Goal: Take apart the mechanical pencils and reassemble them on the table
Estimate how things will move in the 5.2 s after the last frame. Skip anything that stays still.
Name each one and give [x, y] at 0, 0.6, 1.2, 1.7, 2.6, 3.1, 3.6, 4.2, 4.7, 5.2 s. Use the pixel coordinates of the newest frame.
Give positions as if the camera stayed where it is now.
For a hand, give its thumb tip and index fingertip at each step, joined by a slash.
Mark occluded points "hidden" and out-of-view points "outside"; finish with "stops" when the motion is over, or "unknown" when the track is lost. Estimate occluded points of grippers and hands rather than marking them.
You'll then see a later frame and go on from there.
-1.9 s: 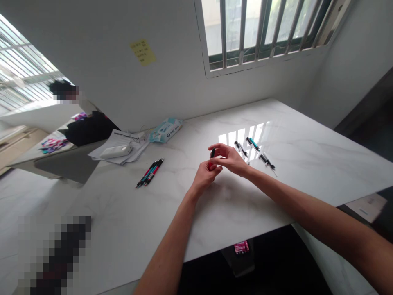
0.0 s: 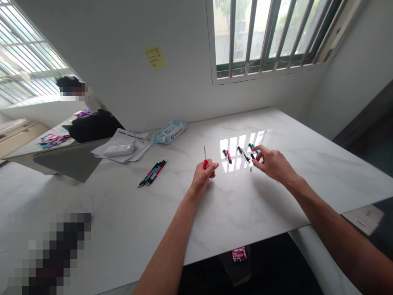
red pencil barrel: [206, 164] [205, 165] [217, 171] [216, 168] [201, 163] [215, 167] [232, 174] [244, 169] [251, 172] [234, 161]
black pencil grip: [253, 157] [252, 168] hidden hidden hidden [253, 171] stops
thin pencil lead tube: [205, 154] [205, 154] [218, 157] [236, 146] [225, 170] [266, 165] hidden hidden hidden hidden
left hand: [220, 164]/[205, 170] [220, 165]/[206, 170] [233, 172]/[224, 172] [230, 172]/[222, 172] [216, 158]/[214, 158] [227, 170]/[223, 169] [236, 179]/[237, 180] [250, 173]/[250, 170] [251, 176]/[255, 172] [234, 162]/[240, 162]
right hand: [254, 160]/[251, 152] [254, 170]/[252, 164] [217, 164]/[215, 161] [231, 150]/[228, 150] [223, 170]/[221, 164] [262, 164]/[261, 164] [260, 175]/[258, 177] [260, 177]/[256, 176] [260, 177]/[256, 171] [260, 178]/[256, 167]

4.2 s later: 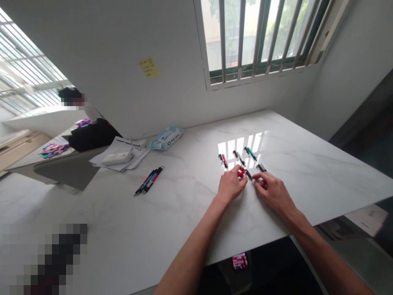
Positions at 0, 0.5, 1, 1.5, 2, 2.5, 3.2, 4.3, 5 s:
red pencil barrel: [240, 174] [247, 177] [229, 167] [234, 177] [236, 165] [241, 163] [262, 168] [254, 176] [255, 181]
left hand: [246, 178]/[246, 174] [247, 182]/[251, 176] [229, 168]/[235, 167] [236, 168]/[232, 164] [234, 169]/[231, 169] [234, 169]/[231, 170] [241, 179]/[241, 178] [250, 181]/[252, 177] [184, 166]/[185, 163]
right hand: [256, 182]/[252, 181] [256, 182]/[252, 176] [256, 183]/[252, 172] [242, 183]/[244, 174] [238, 163]/[239, 157] [244, 159]/[247, 154] [258, 166]/[261, 164] [255, 171]/[256, 172] [248, 167]/[246, 167]

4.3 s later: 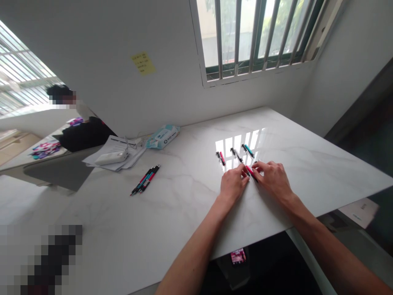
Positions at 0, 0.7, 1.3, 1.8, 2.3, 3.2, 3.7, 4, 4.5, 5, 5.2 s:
red pencil barrel: [150, 178] [150, 178] [161, 171] [170, 165] [203, 169] [210, 172] [212, 169] [210, 167] [211, 168] [205, 169] [205, 168]
black pencil grip: hidden hidden hidden [173, 160] [206, 168] [211, 169] [215, 167] [213, 165] [214, 166] [208, 163] [207, 161]
small metal pencil tip: hidden hidden hidden hidden hidden hidden hidden [215, 164] [215, 162] [220, 162] [222, 172]
left hand: [248, 178]/[249, 174] [181, 164]/[182, 161] [155, 174]/[160, 168] [171, 169]/[175, 159] [210, 165]/[211, 165] [216, 172]/[216, 166] [215, 167]/[217, 171] [212, 166]/[214, 172] [214, 165]/[217, 174] [208, 165]/[210, 167] [209, 164]/[209, 165]
right hand: [252, 169]/[253, 169] [246, 165]/[244, 164] [230, 149]/[227, 149] [220, 159]/[219, 160] [216, 159]/[228, 166] [212, 170]/[220, 174] [216, 163]/[224, 167] [217, 163]/[215, 165] [216, 163]/[217, 164] [226, 166]/[222, 167] [228, 172]/[223, 175]

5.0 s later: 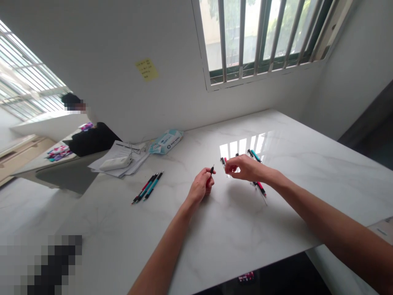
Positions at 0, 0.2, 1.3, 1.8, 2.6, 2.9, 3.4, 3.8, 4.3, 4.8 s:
red pencil barrel: [209, 178] [209, 177] [220, 174] [218, 178] [219, 181] [218, 182] [218, 182] [218, 182] [217, 181] [211, 179]
black pencil grip: [212, 170] [211, 169] [224, 166] [221, 169] [222, 171] [220, 170] [219, 169] [218, 170] [226, 156] [231, 162]
thin pencil lead tube: hidden hidden hidden hidden hidden hidden hidden hidden [221, 170] [213, 167]
small metal pencil tip: [225, 170] [227, 180] [229, 183] stops
left hand: [213, 173]/[214, 174] [213, 172]/[213, 173] [222, 173]/[220, 185] [224, 177]/[220, 183] [230, 188]/[217, 188] [229, 188]/[216, 188] [228, 187]/[215, 188] [228, 187]/[216, 188] [231, 188]/[216, 189] [223, 182]/[212, 185]
right hand: [232, 174]/[227, 175] [234, 180]/[228, 183] [217, 174]/[228, 177] [219, 174]/[218, 174] [221, 179]/[213, 167] [221, 179]/[212, 167] [221, 176]/[212, 166] [219, 178]/[212, 166] [227, 163]/[223, 151] [230, 167]/[228, 165]

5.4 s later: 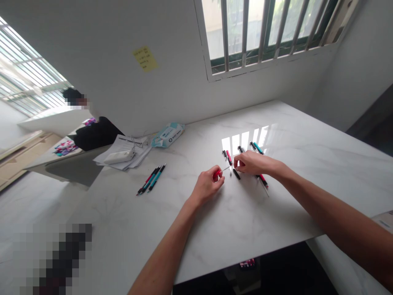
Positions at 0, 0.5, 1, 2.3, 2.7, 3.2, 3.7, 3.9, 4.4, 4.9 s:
red pencil barrel: [218, 174] [216, 173] [216, 170] [204, 169] [189, 164] [216, 173] [219, 176] [222, 178] [225, 172] [216, 165]
thin pencil lead tube: [226, 168] [224, 167] [219, 158] [220, 166] [225, 165] [235, 175] [244, 184] [243, 184] [240, 185] [240, 187]
left hand: [224, 178]/[219, 179] [224, 177]/[225, 178] [227, 178]/[221, 176] [222, 167]/[220, 167] [204, 159]/[203, 162] [225, 176]/[226, 176] [226, 179]/[227, 180] [231, 183]/[228, 184] [231, 177]/[232, 175] [220, 161]/[223, 159]
right hand: [239, 169]/[237, 169] [239, 174]/[238, 173] [226, 171]/[224, 166] [222, 170]/[222, 169] [227, 169]/[225, 165] [244, 170]/[240, 170] [242, 173]/[242, 174] [244, 176]/[242, 177] [240, 178]/[240, 178] [225, 173]/[228, 170]

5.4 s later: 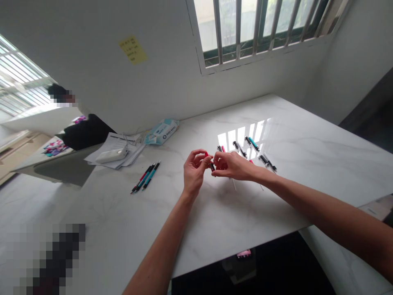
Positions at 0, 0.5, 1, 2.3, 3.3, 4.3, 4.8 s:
red pencil barrel: [209, 162] [210, 154] [218, 153] [224, 143] [232, 150] [236, 171] [234, 173]
left hand: [212, 156]/[206, 153] [204, 155]/[201, 154] [215, 160]/[214, 159] [216, 162]/[216, 160] [227, 174]/[228, 175] [227, 179]/[227, 177] [228, 177]/[227, 179]
right hand: [213, 175]/[217, 168] [220, 156]/[220, 156] [222, 145]/[222, 146] [226, 149]/[222, 132] [231, 151]/[223, 142] [235, 165]/[232, 166] [238, 171]/[238, 170]

